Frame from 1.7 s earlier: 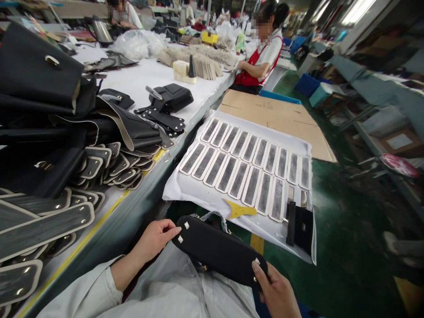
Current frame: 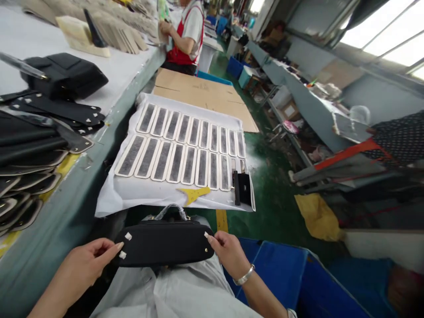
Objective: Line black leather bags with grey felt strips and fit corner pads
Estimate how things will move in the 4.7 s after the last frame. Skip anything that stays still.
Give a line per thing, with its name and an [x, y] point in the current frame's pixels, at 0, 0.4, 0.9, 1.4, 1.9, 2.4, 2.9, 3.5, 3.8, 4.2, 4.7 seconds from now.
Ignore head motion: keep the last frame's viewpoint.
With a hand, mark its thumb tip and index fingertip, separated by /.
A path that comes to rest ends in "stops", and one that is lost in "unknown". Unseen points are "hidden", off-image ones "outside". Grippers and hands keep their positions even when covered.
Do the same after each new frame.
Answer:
black leather bag with studded base: [164, 244] [164, 245] [167, 247] [176, 249] [165, 251] [162, 247] [179, 247] [173, 246] [173, 246] [171, 246] [151, 246]
right hand: [209, 235]/[216, 248] [210, 237]/[215, 250] [208, 239]/[215, 250] [208, 242]/[216, 251] [208, 243]/[217, 253] [208, 242]/[214, 243] [195, 269]/[190, 228] [179, 273]/[181, 227] [176, 275]/[182, 230] [176, 267]/[185, 231] [143, 268]/[146, 231]

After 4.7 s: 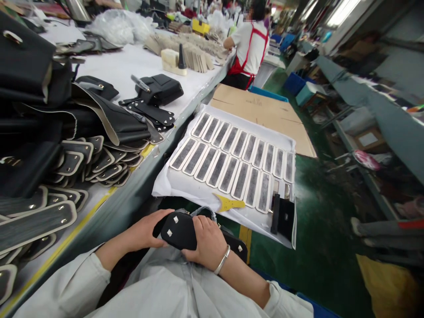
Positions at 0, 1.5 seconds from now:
black leather bag with studded base: [192, 236] [200, 240]
left hand: [165, 244]/[174, 212] [175, 225]/[175, 212]
right hand: [184, 252]/[190, 221] [225, 243]/[229, 228]

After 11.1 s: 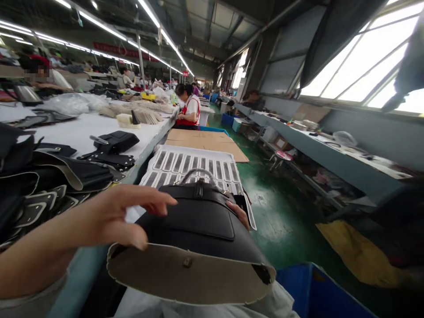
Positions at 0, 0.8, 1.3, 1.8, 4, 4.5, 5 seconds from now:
black leather bag with open base: hidden [181, 225] [178, 222] [174, 220] [148, 242] stops
black lining insert with grey felt strip: [241, 203] [241, 203] [241, 203] [241, 203] [261, 200] [204, 197] [169, 225]

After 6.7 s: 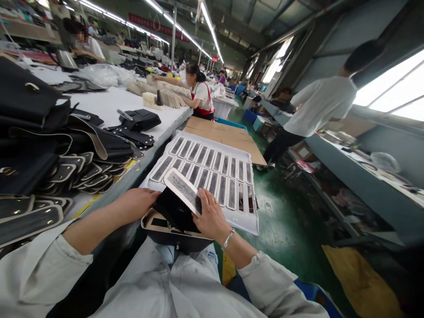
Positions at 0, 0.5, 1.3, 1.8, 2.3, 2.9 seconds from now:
black leather bag with open base: [178, 233] [177, 233] [167, 235] [166, 226] [182, 225] [187, 224]
black lining insert with grey felt strip: [180, 200] [187, 212] [171, 227] [169, 224] [180, 226] [180, 225]
right hand: [195, 213]/[200, 189] [204, 226]/[202, 199] [192, 244]/[178, 221] [186, 240]/[175, 217] [203, 214]/[200, 206] [219, 233]/[210, 224]

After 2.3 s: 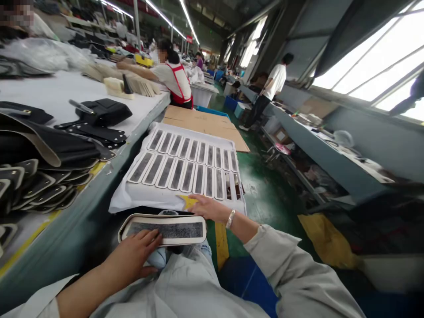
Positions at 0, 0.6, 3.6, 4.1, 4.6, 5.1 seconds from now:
black leather bag with open base: [164, 235] [169, 232] [168, 228] [164, 234] [164, 230] [164, 226]
left hand: [151, 266]/[163, 238] [168, 257]/[188, 232] [132, 229]/[123, 241] unknown
right hand: [189, 216]/[185, 205] [209, 230]/[198, 222] unknown

